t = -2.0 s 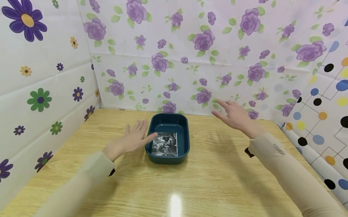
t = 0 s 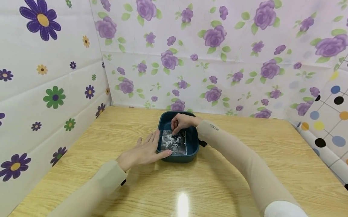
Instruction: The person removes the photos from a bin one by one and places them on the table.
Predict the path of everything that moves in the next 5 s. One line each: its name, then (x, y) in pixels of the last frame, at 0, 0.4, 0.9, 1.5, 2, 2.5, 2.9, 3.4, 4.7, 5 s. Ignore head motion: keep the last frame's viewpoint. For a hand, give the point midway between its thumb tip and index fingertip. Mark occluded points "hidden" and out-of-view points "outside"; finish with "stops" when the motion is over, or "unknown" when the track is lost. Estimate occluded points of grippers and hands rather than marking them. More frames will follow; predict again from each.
black-and-white scene photo: (174, 143) (174, 142) (174, 142) (175, 141) (176, 132) (200, 116) (221, 128) (223, 137) (229, 135) (229, 135)
right hand: (171, 131) (171, 133) (172, 132) (171, 129) (173, 120) (196, 105) (215, 116) (214, 127) (178, 118) (173, 128)

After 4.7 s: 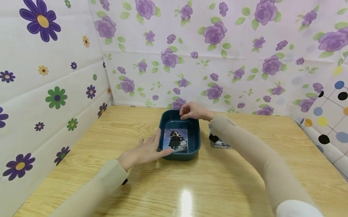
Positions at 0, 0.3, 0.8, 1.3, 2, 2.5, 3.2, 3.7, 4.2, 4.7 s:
blue photo of a dark-clothed figure: (176, 140) (176, 140) (176, 141) (176, 140) (182, 123) (219, 118) (250, 136) (247, 137) stops
right hand: (179, 117) (174, 127) (173, 134) (173, 133) (179, 115) (213, 108) (241, 127) (238, 129) (226, 121) (188, 113)

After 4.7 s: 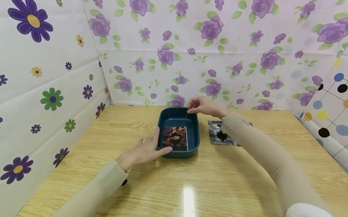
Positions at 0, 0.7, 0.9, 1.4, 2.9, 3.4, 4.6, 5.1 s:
reddish-brown photo: (175, 139) (175, 139) (174, 139) (174, 138) (231, 116) (273, 131) (268, 136) (270, 135)
right hand: (186, 111) (172, 127) (172, 129) (172, 132) (226, 107) (263, 121) (259, 127) (219, 113)

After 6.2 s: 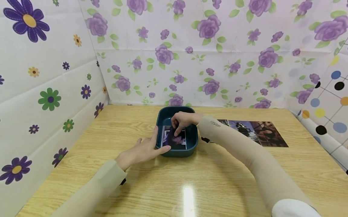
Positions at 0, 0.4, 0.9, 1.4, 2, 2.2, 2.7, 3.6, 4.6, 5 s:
dark purple portrait photo: (173, 137) (174, 137) (175, 126) (200, 113) (292, 125) (294, 127) (298, 132) (294, 135) stops
right hand: (173, 131) (173, 132) (173, 119) (202, 104) (287, 111) unknown

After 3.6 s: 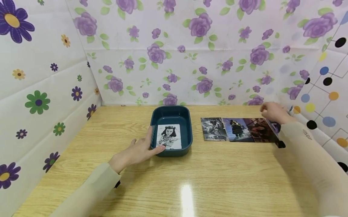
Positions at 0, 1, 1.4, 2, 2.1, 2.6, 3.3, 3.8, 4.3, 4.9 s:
white portrait photo of a long-haired woman: (169, 136) (169, 136) (167, 137) (167, 136) (167, 136) (167, 132) (202, 129) (222, 157) stops

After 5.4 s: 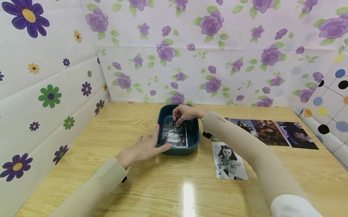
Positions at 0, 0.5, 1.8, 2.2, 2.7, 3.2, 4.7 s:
gray photo of a figure in a white dress: (175, 134) (175, 134) (216, 122) (258, 150) (263, 161) (261, 163) (251, 175)
right hand: (174, 122) (172, 128) (211, 112) (248, 137) (250, 148) (249, 150) (175, 130)

